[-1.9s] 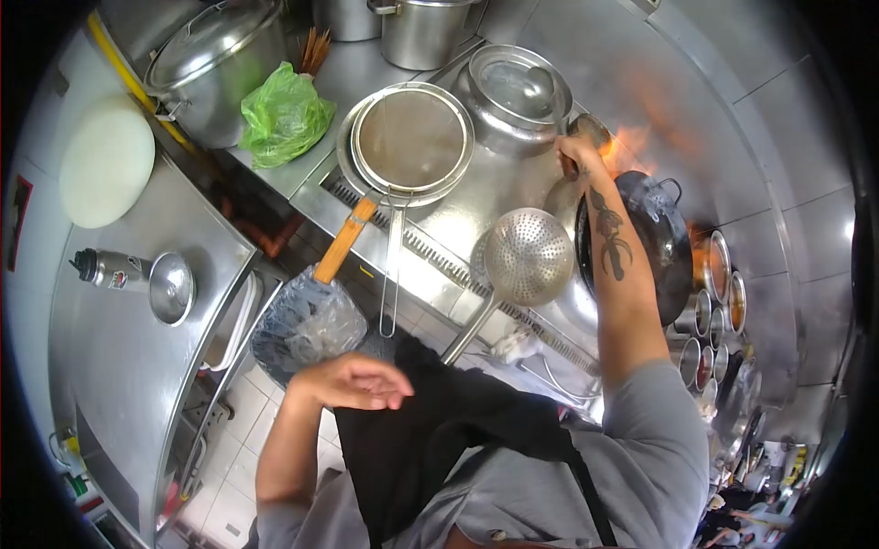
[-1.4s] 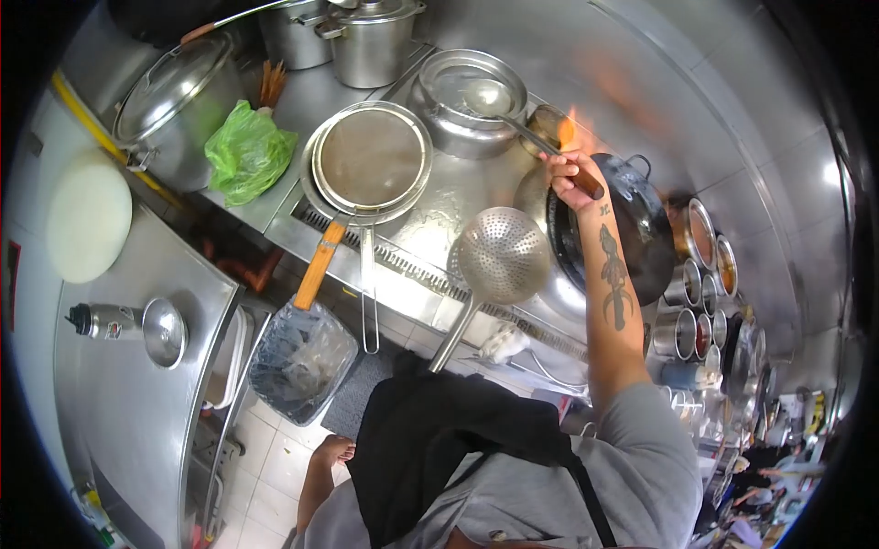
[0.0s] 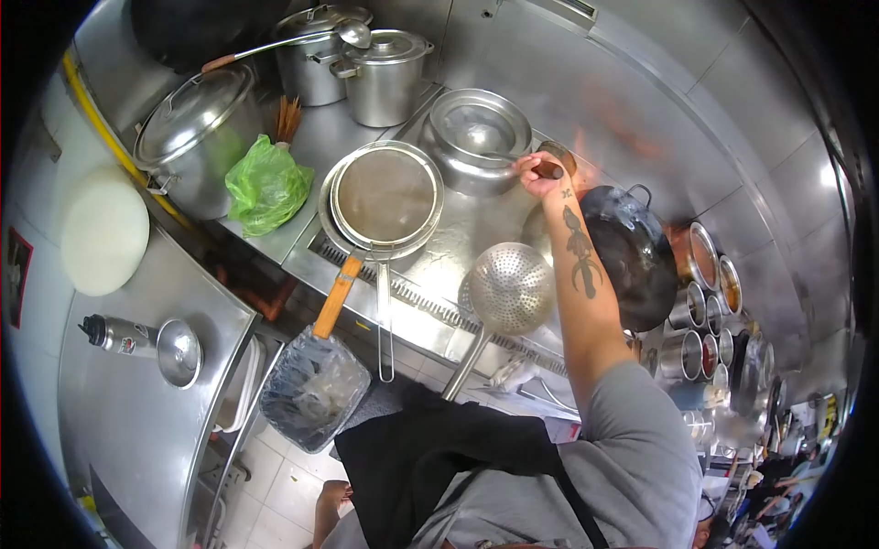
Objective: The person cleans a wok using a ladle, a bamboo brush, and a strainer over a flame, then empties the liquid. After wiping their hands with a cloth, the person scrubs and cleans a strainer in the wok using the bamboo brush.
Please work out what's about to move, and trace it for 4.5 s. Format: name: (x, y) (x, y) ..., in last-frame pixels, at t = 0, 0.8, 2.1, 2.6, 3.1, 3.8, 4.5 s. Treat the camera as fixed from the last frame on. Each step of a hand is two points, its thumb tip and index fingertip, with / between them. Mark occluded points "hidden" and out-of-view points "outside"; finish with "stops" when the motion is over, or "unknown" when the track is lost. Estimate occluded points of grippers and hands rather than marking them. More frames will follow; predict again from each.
long steel ladle: (511, 156) (656, 262) (510, 144) (517, 155) (647, 231) (715, 300) (686, 332)
fine mesh strainer with wire handle: (386, 196) (386, 196) (386, 196) (386, 196) (386, 198) (508, 190) (635, 276)
left hand: (347, 484)/(352, 485) (367, 435)/(369, 440) (346, 469)/(350, 468) (349, 401)/(359, 400) (405, 346)/(405, 346) (496, 381)/(491, 384) (621, 359)/(618, 361)
right hand: (533, 153)/(515, 156) (685, 300)/(672, 298) (507, 175)/(508, 180) (553, 159)/(543, 160) (684, 266)/(667, 261) (705, 361)/(704, 353) (677, 397)/(680, 382)

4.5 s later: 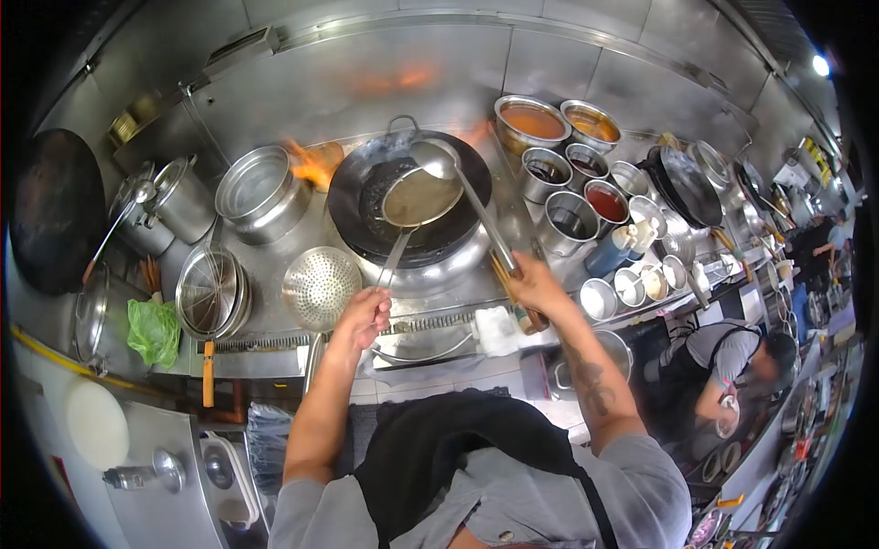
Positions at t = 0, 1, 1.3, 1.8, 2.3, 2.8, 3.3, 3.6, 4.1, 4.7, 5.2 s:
long steel ladle: (477, 209) (457, 212) (519, 224) (541, 268) (535, 278) (533, 287) stops
fine mesh strainer with wire handle: (422, 196) (402, 204) stops
thin white cloth: (423, 372) (423, 372) (423, 372) (423, 372) (423, 372) (423, 372) (421, 387) (408, 391) (414, 381) (420, 375) (420, 376)
left hand: (387, 291)/(388, 294) (357, 307)/(351, 292) (345, 340)/(352, 330) (375, 403)/(377, 399) (390, 411)/(392, 415) (389, 384)/(381, 376) (400, 420)/(409, 415) (398, 406)/(413, 412) (402, 391)/(413, 393) (409, 392)/(417, 395) (400, 391)/(409, 390)
right hand: (512, 281)/(511, 262) (487, 279)/(484, 269) (534, 311)/(538, 287) (550, 333)/(559, 314) (541, 344)/(551, 325) (532, 416)/(553, 399) (414, 431)/(420, 416) (391, 416)/(391, 401) (403, 418)/(408, 403) (406, 417)/(414, 395) (404, 411)/(402, 396)

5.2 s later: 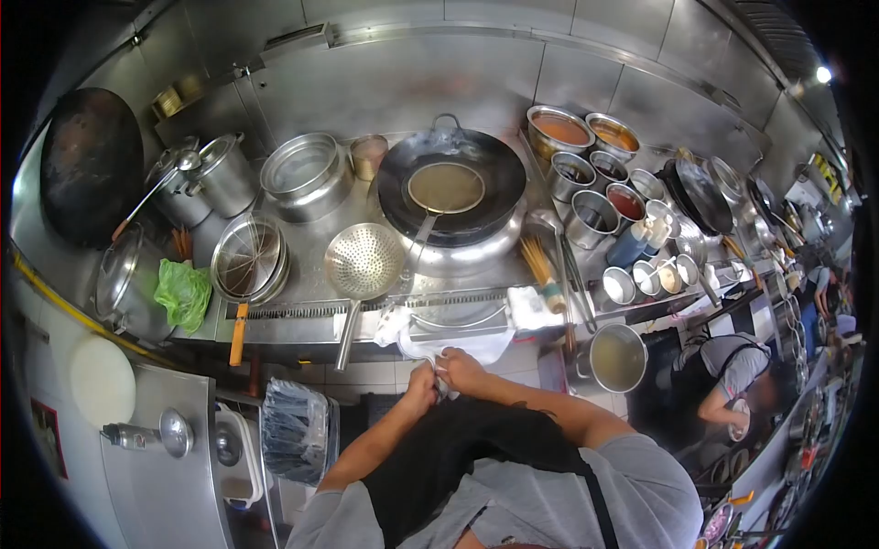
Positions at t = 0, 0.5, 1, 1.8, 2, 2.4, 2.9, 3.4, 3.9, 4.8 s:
left hand: (432, 361)/(441, 361) (441, 364)/(447, 362) (438, 364)/(443, 365) (436, 364)/(446, 366) (431, 373)/(437, 374) (399, 424)/(399, 428) (436, 296)/(421, 273) (407, 269)/(404, 259) (433, 331)/(432, 306) (418, 436)/(415, 433)
right hand: (439, 373)/(438, 360) (447, 370)/(451, 369) (448, 370)/(452, 370) (445, 375)/(452, 376) (464, 380)/(466, 378) (524, 412)/(528, 408) (525, 417)/(526, 415) (554, 458)/(559, 460) (509, 446)/(515, 445) (499, 435)/(498, 430)

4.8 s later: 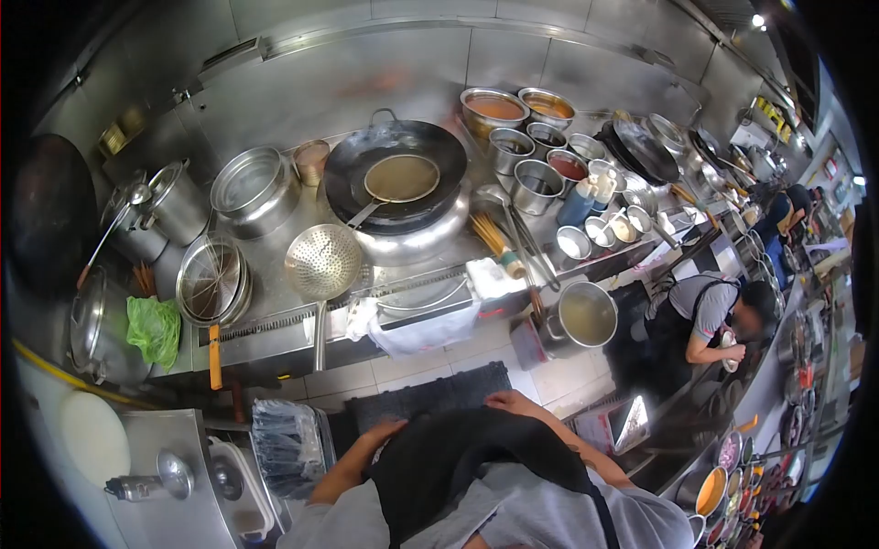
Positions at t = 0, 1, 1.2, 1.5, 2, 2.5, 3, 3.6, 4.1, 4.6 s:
white terry towel: hidden hidden hidden (523, 380) (510, 351) (538, 344) (519, 322) (493, 349) (485, 339) (493, 349)
left hand: (409, 425)/(405, 423) (547, 387)/(547, 379) (521, 388)/(521, 382) (492, 382)/(498, 375) (487, 344)/(484, 343) (472, 365)/(477, 357) (453, 324)/(441, 299) (495, 329)/(498, 321) (406, 285)/(421, 283) (427, 322)/(457, 326)
right hand: (488, 405)/(486, 401) (520, 396)/(516, 388) (510, 408)/(503, 400) (530, 372)/(516, 361) (533, 341)/(535, 345) (591, 291)/(573, 298) (548, 299)/(540, 279) (513, 340)/(510, 321) (578, 292)/(543, 295) (540, 328)/(524, 323)

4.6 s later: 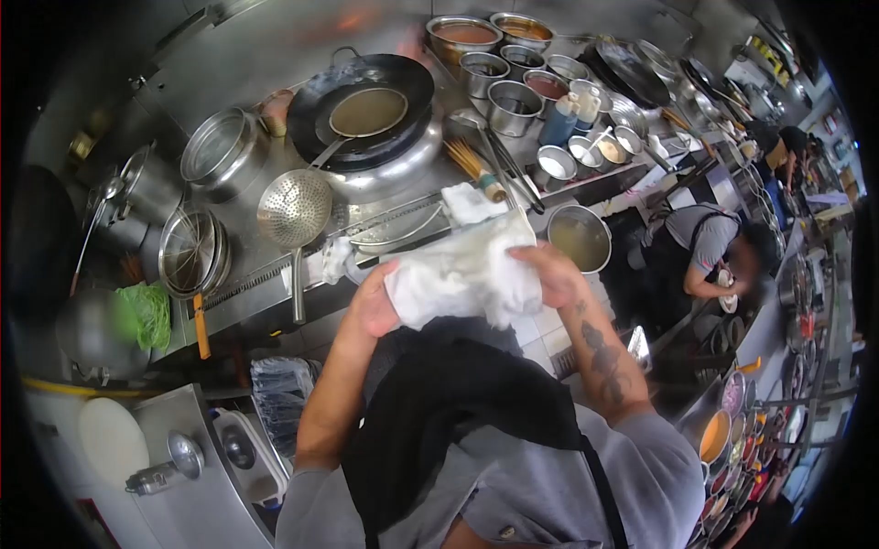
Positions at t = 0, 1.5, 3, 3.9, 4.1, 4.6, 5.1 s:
white terry towel: (463, 277) (442, 260) (451, 271) (415, 512) (436, 525) (482, 548) outside
left hand: (387, 253)/(423, 254) (364, 271)/(358, 256) (407, 255)/(429, 250) outside outside outside outside
right hand: (514, 251)/(496, 246) (523, 232)/(522, 217) (447, 256)/(438, 244) (453, 536)/(362, 472) outside/(416, 544) (390, 515)/(359, 473) (681, 517)/(626, 509)

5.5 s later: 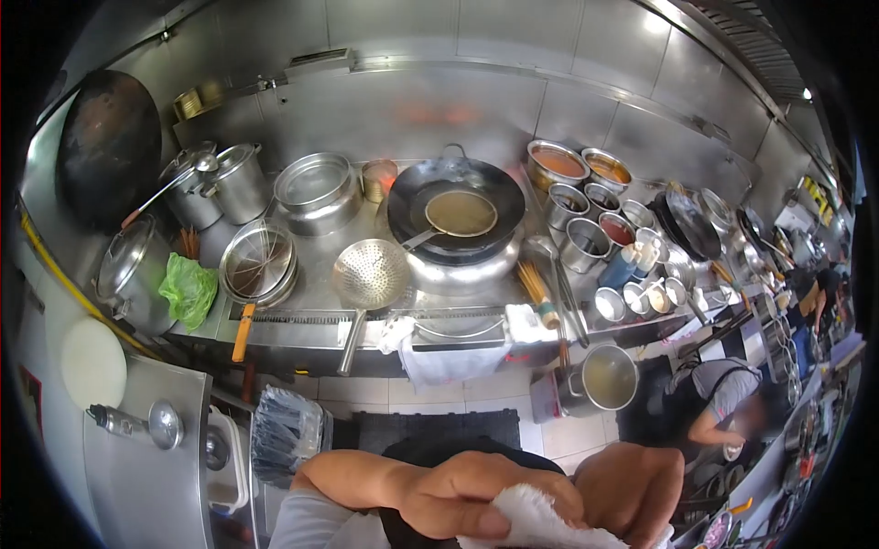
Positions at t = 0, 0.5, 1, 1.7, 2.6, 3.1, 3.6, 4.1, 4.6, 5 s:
white terry towel: (536, 524) (500, 513) (567, 525) (535, 542) (578, 518) (632, 510) (526, 512) (518, 454) hidden hidden
left hand: (485, 530)/(535, 535) (389, 470)/(435, 467) (434, 539)/outside (454, 538)/(545, 519) outside outside/(532, 530) (482, 495)/(553, 487) (502, 447)/(509, 443) (521, 445)/(525, 436) (529, 436)/(532, 428)
right hand: (634, 537)/(632, 542) (568, 534)/(535, 546) (592, 526)/(558, 522) (659, 533)/(622, 541) (643, 535)/(572, 532) (652, 512)/(609, 510) (634, 536)/(590, 534) (538, 473)/(522, 460) (519, 470)/(509, 456) (525, 468)/(516, 456)

